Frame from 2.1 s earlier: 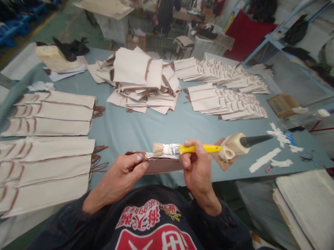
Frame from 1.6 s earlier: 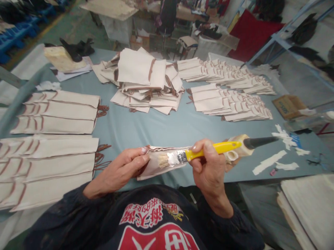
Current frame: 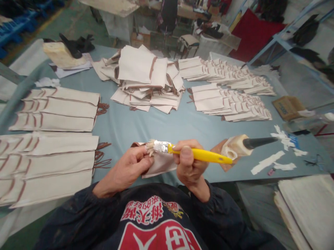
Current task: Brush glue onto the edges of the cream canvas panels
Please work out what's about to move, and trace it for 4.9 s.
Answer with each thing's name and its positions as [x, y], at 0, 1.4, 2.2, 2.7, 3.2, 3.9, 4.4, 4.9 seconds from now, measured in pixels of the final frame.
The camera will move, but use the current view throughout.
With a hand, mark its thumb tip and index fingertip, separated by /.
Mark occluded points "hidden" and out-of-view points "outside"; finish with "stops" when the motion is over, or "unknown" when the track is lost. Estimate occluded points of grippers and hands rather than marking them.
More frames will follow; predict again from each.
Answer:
yellow-handled glue brush: [189, 152] [210, 148] [191, 171] [195, 156] [193, 155] [196, 186] [154, 211] [161, 167]
cream canvas panel with brown trim: [161, 160] [161, 135] [164, 139] [166, 141] [165, 164] [157, 164] [143, 153] [135, 171]
left hand: [158, 160]/[154, 166] [151, 152]/[158, 156] [155, 155]/[154, 168] [155, 157]/[155, 167] [159, 163]/[159, 167] [144, 166]/[147, 174] [131, 171]/[131, 185] [131, 169]/[127, 179]
right hand: [180, 144]/[172, 148] [205, 139]/[189, 144] [181, 165]/[173, 167] [194, 149]/[182, 156] [182, 152]/[173, 154] [183, 171]/[170, 171] [134, 200]/[132, 205] [155, 161]/[149, 165]

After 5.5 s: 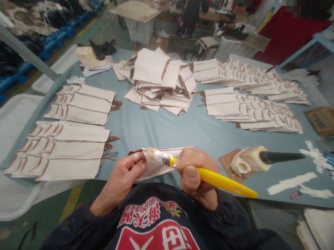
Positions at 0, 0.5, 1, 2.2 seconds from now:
yellow-handled glue brush: [201, 174] [214, 178] [226, 175] [221, 158]
cream canvas panel with brown trim: [161, 163] [162, 155] [159, 147] [155, 143]
left hand: [148, 163]/[152, 164] [147, 165]/[151, 172] [148, 166]/[154, 174] [148, 161]/[153, 165]
right hand: [185, 161]/[173, 166] [194, 167]/[183, 171] [216, 166]/[195, 170] [205, 148]/[192, 159]

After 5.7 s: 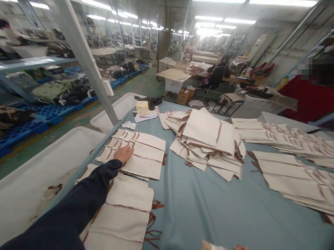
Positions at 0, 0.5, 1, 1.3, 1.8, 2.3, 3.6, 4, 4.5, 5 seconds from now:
yellow-handled glue brush: hidden [254, 245] outside outside outside outside hidden hidden hidden hidden
left hand: [137, 148]/[134, 146] [154, 216]/[156, 207] outside outside outside outside unknown

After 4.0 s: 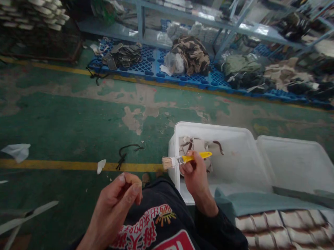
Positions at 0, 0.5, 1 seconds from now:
yellow-handled glue brush: [187, 159] [208, 103] hidden
left hand: [138, 183]/[138, 200] [172, 101]/[169, 112] [193, 58]/[190, 63]
right hand: [194, 149]/[190, 158] [215, 97]/[204, 106] unknown

